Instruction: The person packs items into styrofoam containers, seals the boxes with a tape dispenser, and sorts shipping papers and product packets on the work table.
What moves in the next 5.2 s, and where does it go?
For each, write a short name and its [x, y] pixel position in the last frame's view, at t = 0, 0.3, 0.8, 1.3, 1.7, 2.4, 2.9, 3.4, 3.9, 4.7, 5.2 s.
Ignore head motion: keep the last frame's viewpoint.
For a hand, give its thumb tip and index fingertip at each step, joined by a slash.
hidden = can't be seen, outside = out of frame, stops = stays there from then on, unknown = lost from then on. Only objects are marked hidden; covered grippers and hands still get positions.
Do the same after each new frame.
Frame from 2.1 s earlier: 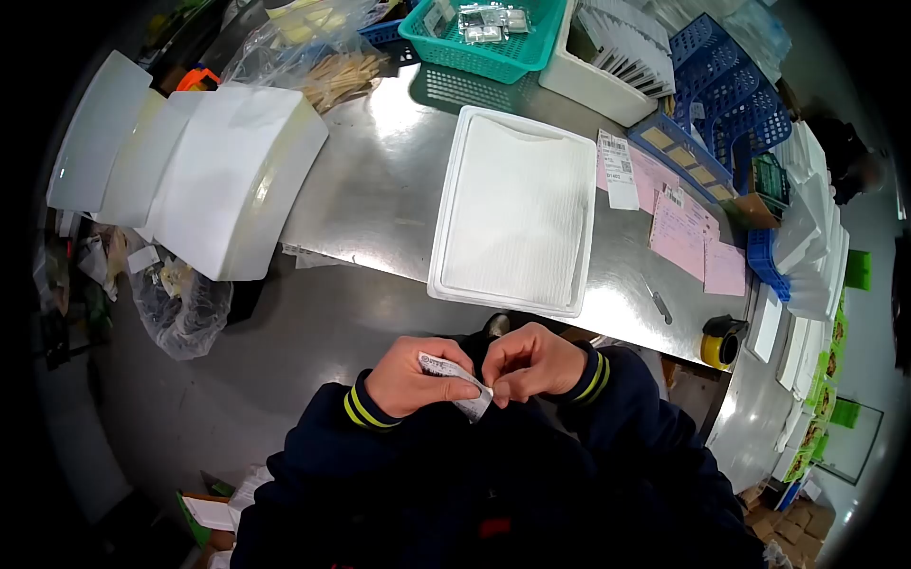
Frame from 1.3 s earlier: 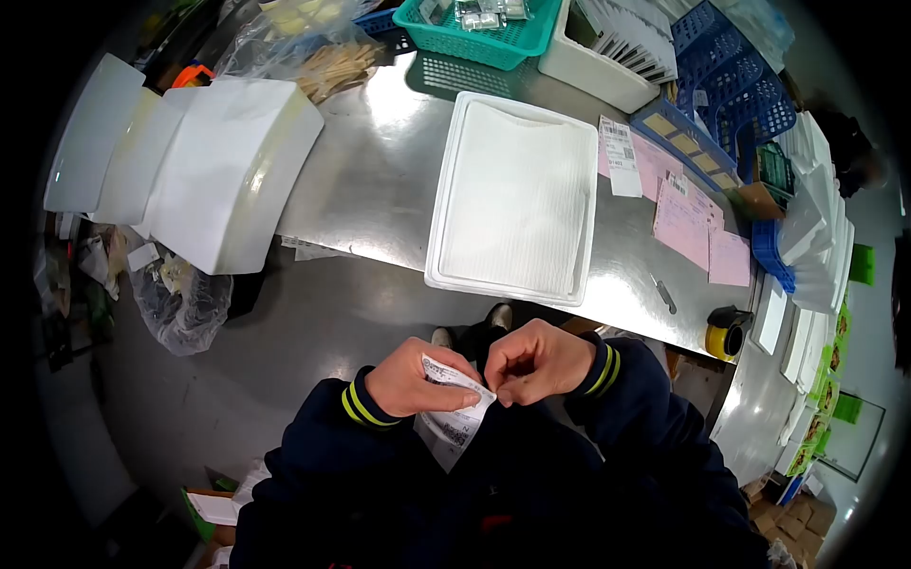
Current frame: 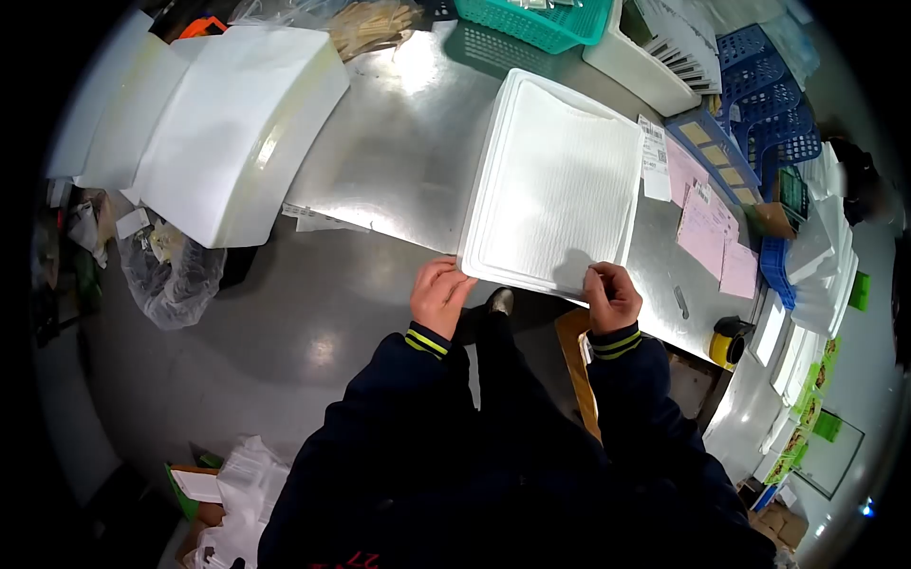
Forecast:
white styrofoam box: [555, 188] [556, 186] [571, 184] [573, 173] [573, 155] [564, 163] [559, 162] [567, 161] stops
green and white printed envelope: hidden hidden hidden hidden hidden hidden hidden hidden [733, 28] [586, 136] [584, 140]
left hand: [471, 281]/[466, 274] [475, 273]/[460, 254] [445, 276]/[459, 244] [502, 173]/[481, 177] [500, 121]/[480, 112] outside [609, 4]/outside [649, 12]/[656, 15] outside [558, 214]/[557, 153] [505, 17]/outside
right hand: [592, 273]/[593, 270] [595, 277]/[596, 271] [603, 274]/[599, 275] [618, 225]/[619, 218] [623, 200]/[626, 193] [624, 208]/[633, 198] [622, 207]/[630, 198] [624, 202]/[631, 195] [619, 203]/[628, 195] [575, 200]/[590, 164] [565, 192]/[576, 154]

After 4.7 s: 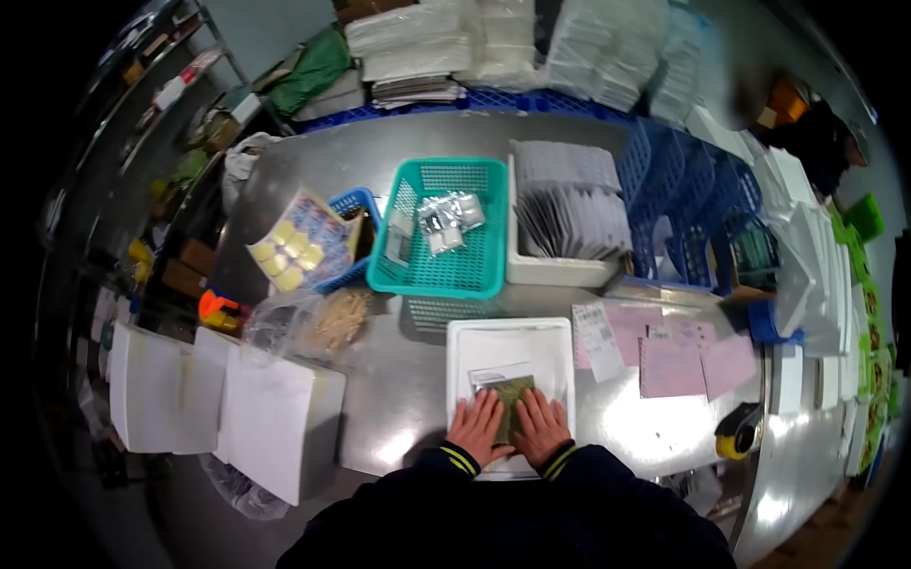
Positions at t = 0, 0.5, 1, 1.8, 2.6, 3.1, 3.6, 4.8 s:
left hand: [510, 449]/[497, 403] [413, 326]/[404, 301] [387, 275]/[380, 258] [313, 323]/[310, 323] [297, 334]/[290, 335] [288, 321]/[280, 322] [271, 345]/[267, 339] [531, 437]/[507, 406]
right hand: [519, 434]/[523, 403] [509, 433]/[509, 403] [509, 432]/[508, 401] [506, 431]/[506, 401] [597, 452]/[594, 438] [560, 464]/[556, 453] [663, 378]/[659, 369] [545, 408]/[545, 401]

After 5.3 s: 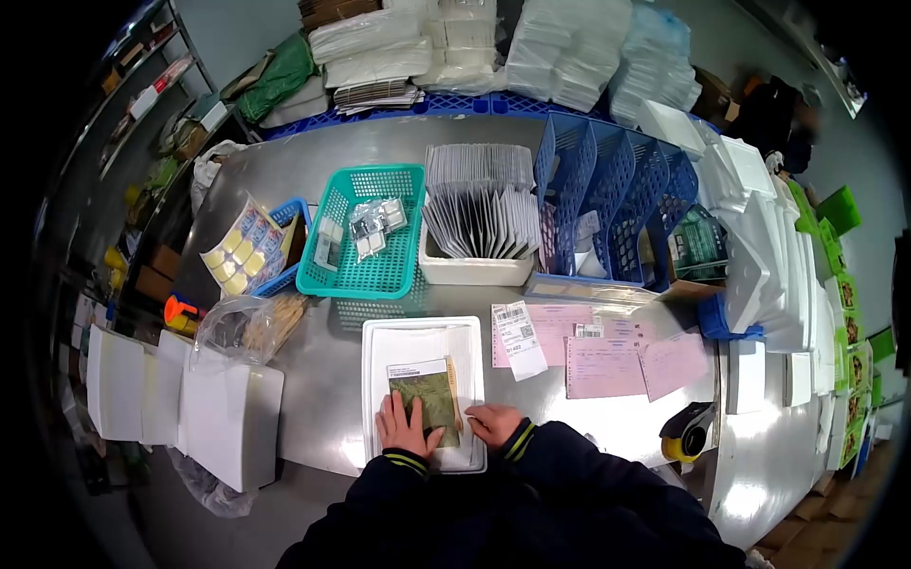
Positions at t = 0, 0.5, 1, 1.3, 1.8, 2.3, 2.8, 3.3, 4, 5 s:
clear condiment packet: [329, 243] [329, 243] [327, 236] [343, 214] [436, 346] [413, 344] [433, 366] stops
perforated foam insert: hidden hidden hidden hidden hidden hidden [760, 271] [736, 357] [597, 524] [602, 519]
left hand: [438, 431]/[415, 402] [383, 353]/[378, 337] [315, 258]/[304, 239] [321, 254]/[325, 241] [444, 397]/[451, 367] [430, 383]/[432, 358] [530, 414]/[530, 385] [613, 457]/[608, 406] [554, 520]/[562, 496] [598, 519]/[596, 510]
right hand: [472, 421]/[470, 412] [439, 445]/[427, 422] [439, 444]/[426, 418] unknown

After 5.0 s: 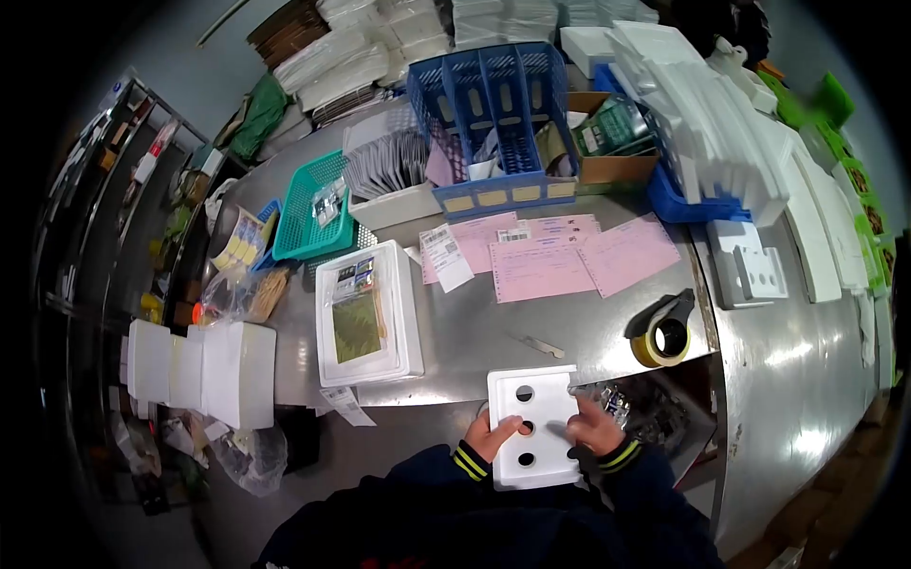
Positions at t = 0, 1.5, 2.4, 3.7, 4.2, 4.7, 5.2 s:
white styrofoam box: [364, 314] [366, 326] [383, 322] stops
perforated foam insert: [532, 427] [403, 333] [539, 470] [285, 479] [246, 467] [232, 446] [239, 449]
small foam strip: hidden hidden [471, 339] [228, 458] hidden hidden hidden
left hand: [515, 420]/[518, 412] [320, 330]/[313, 324] [471, 343]/[474, 355] [229, 460]/[235, 464] [243, 473]/[248, 473] [235, 473]/[239, 463] [218, 459]/[222, 458]
right hand: [579, 419]/[581, 402] [412, 341]/[417, 351] [548, 482]/[552, 489] [284, 478]/[291, 480] [243, 473]/[250, 469] [233, 455]/[243, 456] [239, 458]/[245, 456]

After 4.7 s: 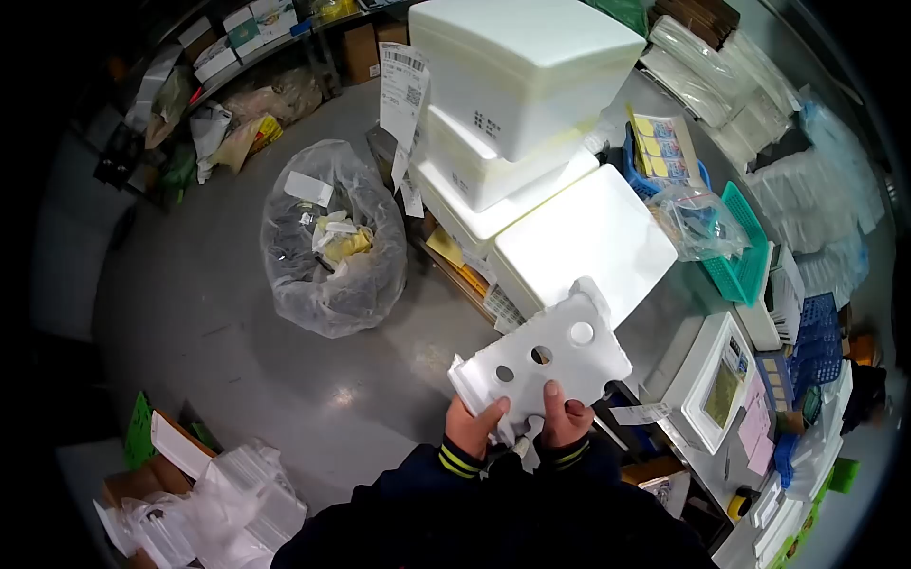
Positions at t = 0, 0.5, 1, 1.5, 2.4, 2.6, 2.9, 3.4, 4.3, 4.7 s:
wrapped wooden utensil: [741, 380] [741, 380] [741, 380] [741, 380] [741, 380] [741, 380] [739, 375] [748, 379] [729, 394] [720, 400]
perforated foam insert: [541, 360] [563, 382] [505, 454] [659, 412] [731, 367] [727, 365] [723, 361] [714, 357] [710, 357] [722, 366]
small foam strip: [467, 387] [326, 262] [321, 249] hidden hidden hidden hidden hidden hidden hidden
white styrofoam lid: hidden hidden hidden hidden hidden hidden hidden hidden [820, 505] [846, 432]
left hand: [505, 405]/[499, 378] [329, 262]/[327, 262] [393, 298]/[398, 304] [490, 358]/[492, 345] [718, 403]/[727, 395] [716, 400]/[726, 392] [716, 399]/[727, 389] [693, 391]/[717, 354] [693, 390]/[712, 354] [707, 394]/[726, 363]
right hand: [550, 386]/[547, 389] [573, 405]/[566, 399] [529, 467]/[528, 463] [669, 438]/[670, 428] [726, 387]/[728, 387] [722, 384]/[725, 382] [714, 383]/[717, 381] [735, 395]/[736, 391] [818, 492]/[823, 494] [812, 484]/[817, 478]

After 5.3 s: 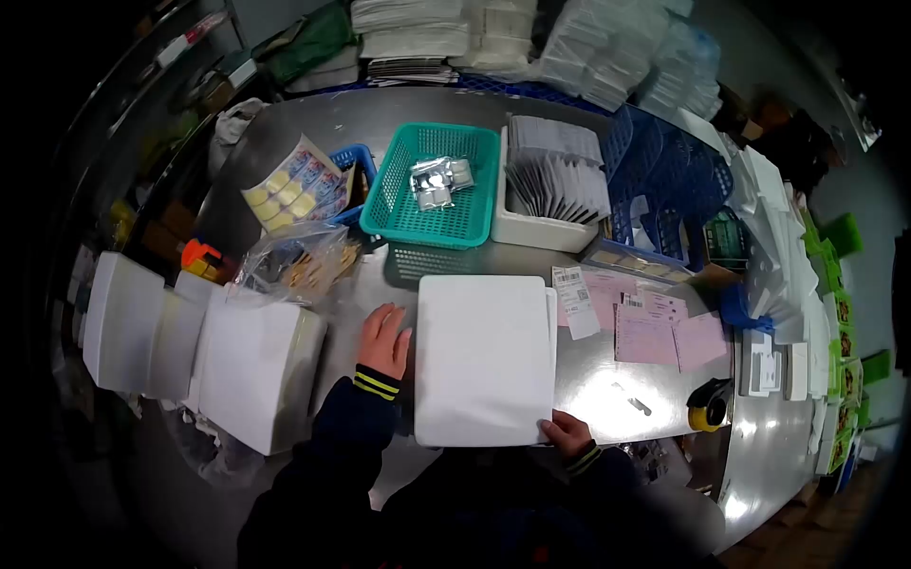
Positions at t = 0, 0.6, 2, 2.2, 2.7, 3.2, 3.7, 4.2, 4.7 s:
white styrofoam box: [551, 363] [551, 363] [551, 363] [551, 363] [551, 363] [551, 363] [551, 363] [551, 363] [541, 395]
white styrofoam lid: [483, 360] [512, 363] [515, 357] [515, 354] [520, 348] [509, 356] [535, 362] [553, 378] [533, 379]
black dispenser with yellow tape: [709, 405] [709, 405] [711, 400] [705, 377] [597, 315] [578, 344] [593, 353] [569, 491] [532, 495]
left hand: [403, 332]/[400, 313] [557, 303]/[546, 284] [546, 284]/[536, 288] [546, 282]/[536, 288] [552, 283]/[547, 280] [547, 284]/[537, 288] [551, 412]/[556, 376] [560, 409]/[556, 377] [549, 398]/[554, 393]
right hand: [543, 423]/[539, 414] [538, 428]/[560, 409] [696, 403]/[706, 412] [696, 395]/[704, 392] [622, 303]/[614, 306] [604, 335]/[586, 333] [616, 342]/[604, 345] [582, 496]/[569, 486] [546, 499]/[536, 487]

